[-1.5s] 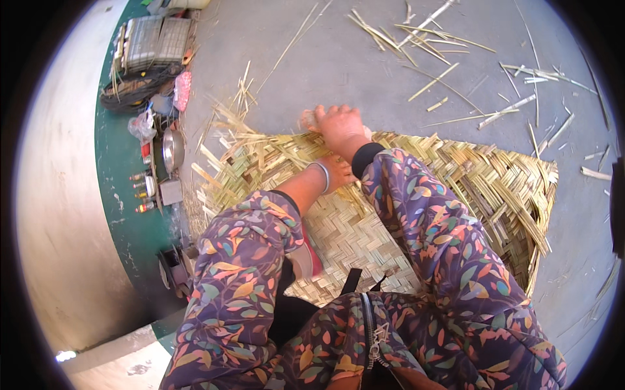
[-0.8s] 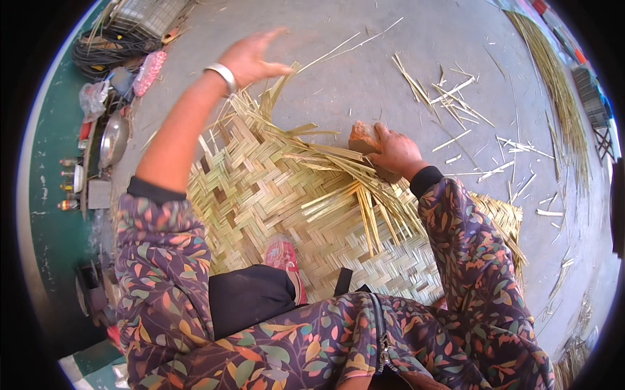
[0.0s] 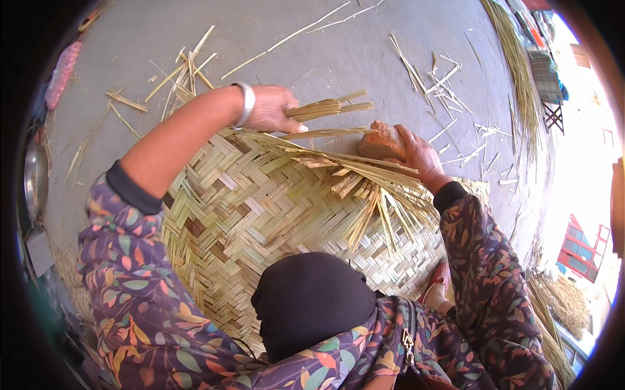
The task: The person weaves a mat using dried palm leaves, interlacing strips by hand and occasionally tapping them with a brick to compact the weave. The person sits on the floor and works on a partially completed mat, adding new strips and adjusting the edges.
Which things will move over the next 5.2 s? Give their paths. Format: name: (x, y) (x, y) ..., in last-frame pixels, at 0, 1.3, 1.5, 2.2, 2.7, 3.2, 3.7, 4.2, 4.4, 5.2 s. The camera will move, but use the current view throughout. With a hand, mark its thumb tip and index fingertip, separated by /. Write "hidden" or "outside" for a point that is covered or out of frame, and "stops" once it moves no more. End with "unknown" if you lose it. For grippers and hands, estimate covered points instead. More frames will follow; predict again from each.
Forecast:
red brick: (383, 145) (354, 194) (383, 194) (327, 185) (289, 162) (376, 131) (302, 131) stops
woven palm leaf mat: (293, 214) (312, 224) (312, 222) (302, 227) (304, 226) (301, 231) (251, 229) (265, 224) (270, 226) (271, 229)
left hand: (300, 136)/(289, 125) (266, 236)/(288, 201) (265, 231)/(288, 199) (270, 229)/(294, 198) (273, 229)/(295, 198) (276, 222)/(296, 197) (310, 215)/(312, 190) (235, 260)/(217, 244) (237, 234)/(222, 218) (214, 171)/(199, 155)
right hand: (389, 160)/(397, 126) (341, 197)/(343, 168) (348, 181)/(350, 143) (312, 160)/(314, 119) (296, 157)/(297, 122) (354, 119)/(353, 96) (217, 130)/(227, 140) (203, 125)/(213, 149) (194, 144)/(207, 152) (192, 152)/(193, 161)

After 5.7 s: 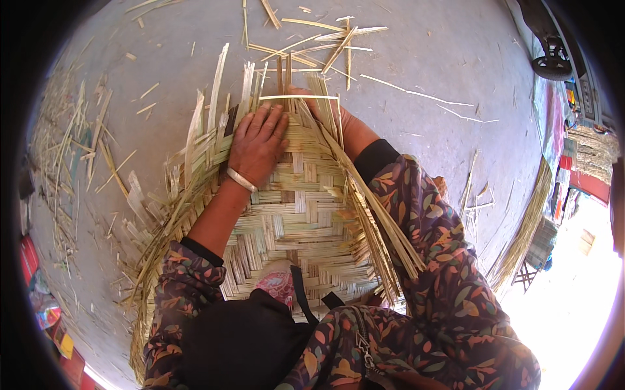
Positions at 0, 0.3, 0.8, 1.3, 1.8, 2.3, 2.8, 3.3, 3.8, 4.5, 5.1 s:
red brick: (439, 187) (439, 187) (439, 187) (439, 187) (439, 187) (439, 187) (439, 187) (439, 187) (431, 207) (299, 154) (285, 105)
woven palm leaf mat: (283, 224) (282, 225) (278, 226) (268, 229) (248, 233) (256, 230) (256, 232) (271, 231) (287, 231) (274, 235) (270, 232)
left hand: (282, 139)/(286, 116) (283, 145)/(290, 120) (286, 145)/(291, 119) (281, 153)/(283, 130) (220, 148)/(223, 132) (280, 163)/(263, 127) (273, 157)/(266, 126) (272, 156)/(262, 125) (270, 152)/(261, 123) (273, 151)/(264, 124) (276, 155)/(268, 127)
right hand: (289, 86)/(271, 102) (287, 98)/(274, 102) (288, 101)/(278, 101) (269, 127)/(270, 110) (259, 145)/(266, 116) (263, 153)/(263, 120) (295, 145)/(298, 113) (293, 198)/(301, 164) (421, 205)/(449, 177) (316, 165)/(313, 115) (292, 127)/(301, 74)

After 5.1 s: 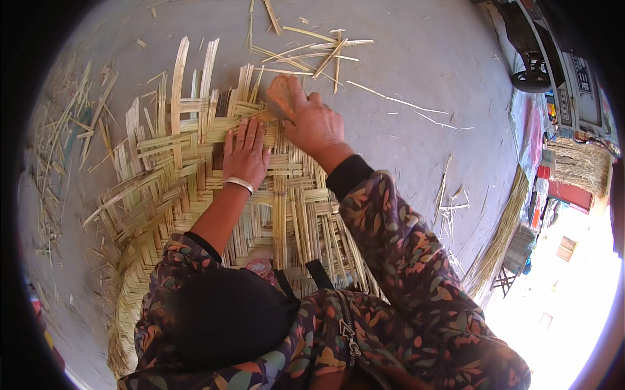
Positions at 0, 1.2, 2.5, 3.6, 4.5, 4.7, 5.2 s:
red brick: (284, 97) (355, 121) stops
woven palm leaf mat: (256, 222) (228, 218) (247, 224) (256, 221) (270, 221) (270, 221) (274, 218)
left hand: (266, 149)/(260, 123) (196, 79)/(201, 67) (280, 99)/(274, 103) (287, 138)/(275, 104) (274, 119)/(271, 118) (275, 123)/(273, 122) (277, 123)/(280, 119)
right hand: (285, 121)/(297, 75) (252, 144)/(258, 121) (242, 156)/(251, 124) (260, 163)/(267, 141) (279, 140)/(277, 120) (280, 137)/(280, 120) (292, 122)/(292, 117)

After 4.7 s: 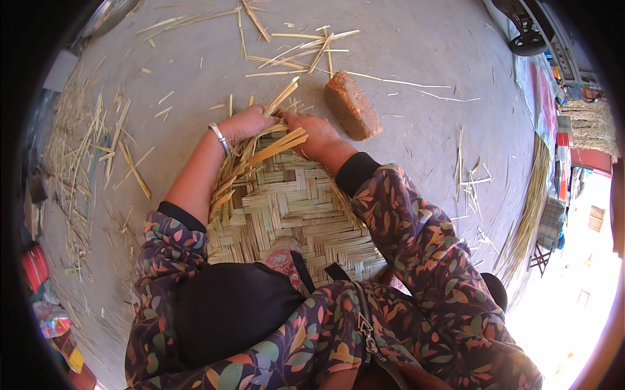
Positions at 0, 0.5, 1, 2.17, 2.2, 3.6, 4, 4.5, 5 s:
woven palm leaf mat: (288, 213) (292, 210) (292, 208) (292, 210) (292, 209) (295, 212) (291, 211) (278, 213) (275, 212)
left hand: (280, 120)/(279, 121) (281, 119)/(285, 116) (273, 133)/(287, 115) (277, 124)/(275, 123) (277, 124)/(275, 122) (275, 124)/(273, 119) (271, 121)/(272, 121) stops
right hand: (286, 132)/(284, 117) (296, 116)/(296, 113) (293, 119)/(291, 114) (298, 117)/(295, 112) (298, 117)/(295, 111) (306, 125)/(318, 109) (316, 202)/(316, 198) (284, 119)/(271, 124) (273, 120)/(269, 117)

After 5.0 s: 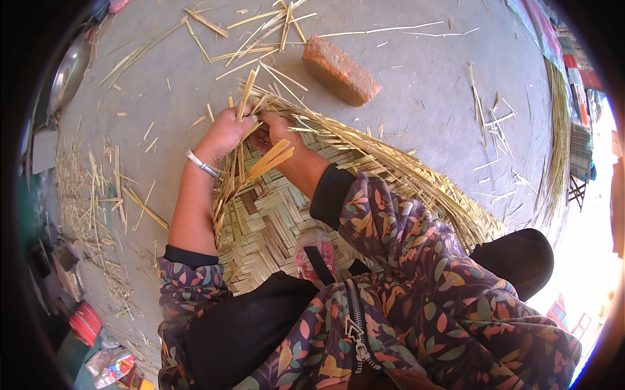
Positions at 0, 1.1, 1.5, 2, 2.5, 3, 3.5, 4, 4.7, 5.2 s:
woven palm leaf mat: (291, 207) (303, 211) (327, 202) (335, 200) (330, 200) (332, 200) (329, 197) (323, 200) (320, 205) (314, 206)
left hand: (256, 117)/(261, 111) (270, 135)/(278, 113) (275, 137)/(278, 111) (273, 134)/(278, 109) (274, 133)/(271, 108) (269, 129)/(270, 107) (276, 136)/(280, 114) (294, 149)/(285, 119) (289, 193)/(259, 144) (296, 213)/(271, 154)
right hand: (259, 113)/(254, 111) (269, 166)/(270, 170) (366, 221)/(352, 213) (302, 134)/(292, 113) (307, 130)/(306, 94) (302, 129)/(311, 118) (311, 108)/(312, 102) (290, 153)/(267, 116) (291, 135)/(269, 124) (288, 133)/(268, 119)

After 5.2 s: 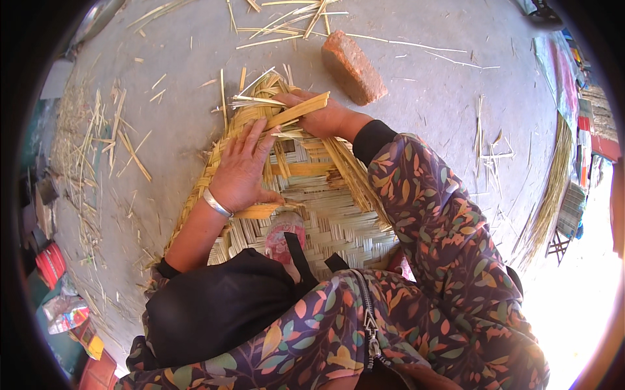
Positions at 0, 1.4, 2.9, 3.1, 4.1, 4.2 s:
left hand: (278, 193)/(269, 130) (243, 158)/(247, 150) (264, 118)/(257, 118) (262, 115)/(257, 117) (288, 180)/(272, 106) (282, 183)/(271, 108)

